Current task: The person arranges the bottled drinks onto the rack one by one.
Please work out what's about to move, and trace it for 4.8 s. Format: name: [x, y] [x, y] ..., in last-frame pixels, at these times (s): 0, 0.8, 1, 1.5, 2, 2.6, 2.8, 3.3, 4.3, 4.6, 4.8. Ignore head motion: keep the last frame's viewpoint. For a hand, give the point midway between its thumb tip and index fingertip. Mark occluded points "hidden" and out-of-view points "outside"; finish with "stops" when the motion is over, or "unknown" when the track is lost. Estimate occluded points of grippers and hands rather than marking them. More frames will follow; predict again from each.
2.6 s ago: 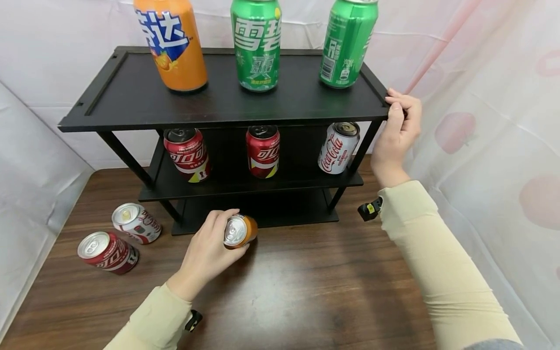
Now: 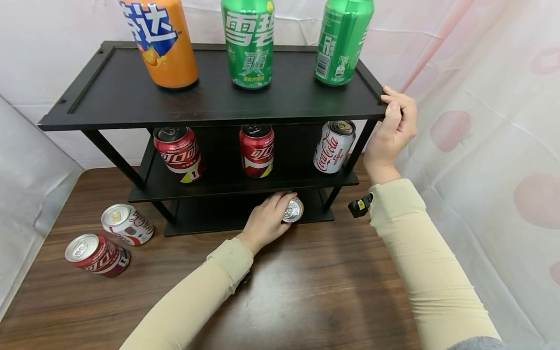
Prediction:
orange Fanta can: [292, 209] [310, 211] [312, 209] [314, 204] [317, 201] [315, 197] [315, 197] [316, 197] [311, 199] stops
left hand: [291, 208] [309, 209] [312, 208] [314, 203] [314, 200] [313, 194] [313, 193] [312, 192] [304, 198] [301, 207] [297, 210]

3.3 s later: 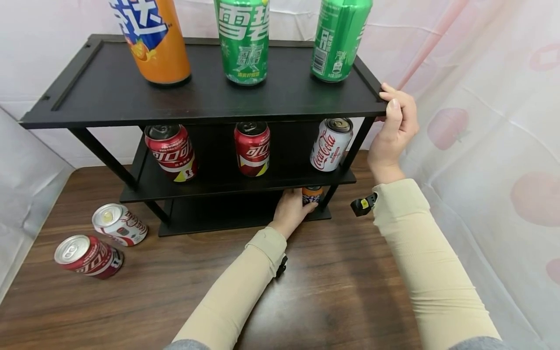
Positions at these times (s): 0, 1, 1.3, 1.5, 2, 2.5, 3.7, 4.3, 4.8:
left hand: [309, 191] [301, 197] [298, 206] [293, 210] [283, 212] [272, 214] [244, 220] [220, 228] [185, 230]

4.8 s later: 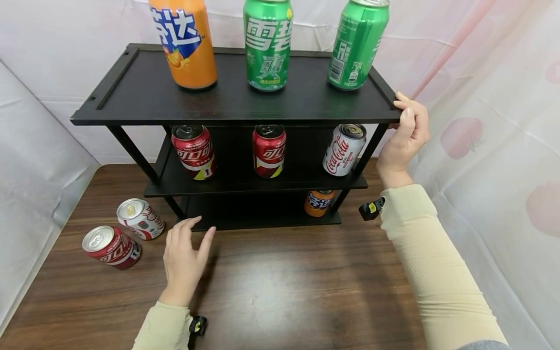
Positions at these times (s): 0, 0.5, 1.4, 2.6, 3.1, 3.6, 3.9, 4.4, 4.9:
red Coca-Cola can: [113, 248] [113, 248] [113, 248] [118, 242] [120, 242] [125, 245] [128, 244] [134, 249] [131, 254]
left hand: [202, 226] [173, 224] [126, 221] [109, 235] [113, 242] [117, 248] [124, 244] [130, 249] [128, 252]

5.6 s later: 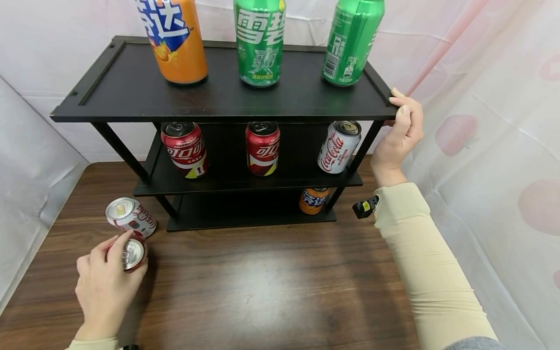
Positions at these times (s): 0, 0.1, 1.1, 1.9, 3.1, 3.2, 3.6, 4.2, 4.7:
red Coca-Cola can: [133, 252] [137, 251] [166, 243] [190, 237] [225, 225] [228, 225] [235, 223] [247, 217] [257, 213]
left hand: [130, 248] [135, 246] [165, 238] [192, 234] [229, 225] [231, 224] [239, 224] [252, 216] [262, 212]

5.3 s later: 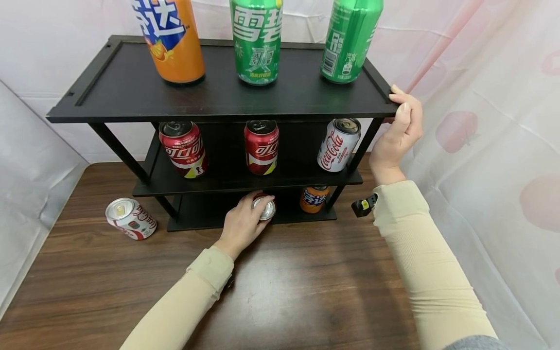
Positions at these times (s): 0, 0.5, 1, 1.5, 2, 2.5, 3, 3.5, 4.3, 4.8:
left hand: [269, 208] [272, 203] [271, 200] [269, 195] [268, 195] [268, 195] [266, 200] [259, 204] [236, 206] [210, 207]

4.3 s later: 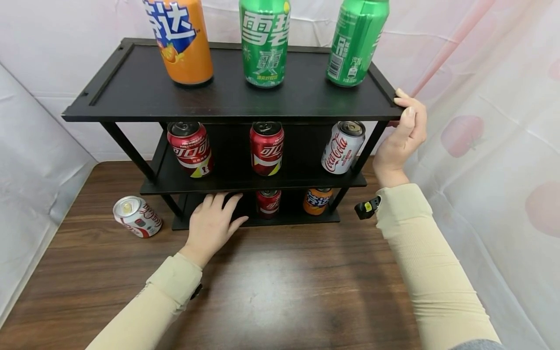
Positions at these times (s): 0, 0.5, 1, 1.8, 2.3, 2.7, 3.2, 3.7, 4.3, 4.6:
white Coca-Cola can: [138, 217] [138, 217] [138, 217] [138, 217] [138, 217] [142, 215] [142, 216] [142, 219] [144, 223] [147, 225]
left hand: [241, 206] [215, 206] [191, 207] [165, 212] [152, 211] [143, 213] [137, 215] [136, 222] [141, 224] [144, 226]

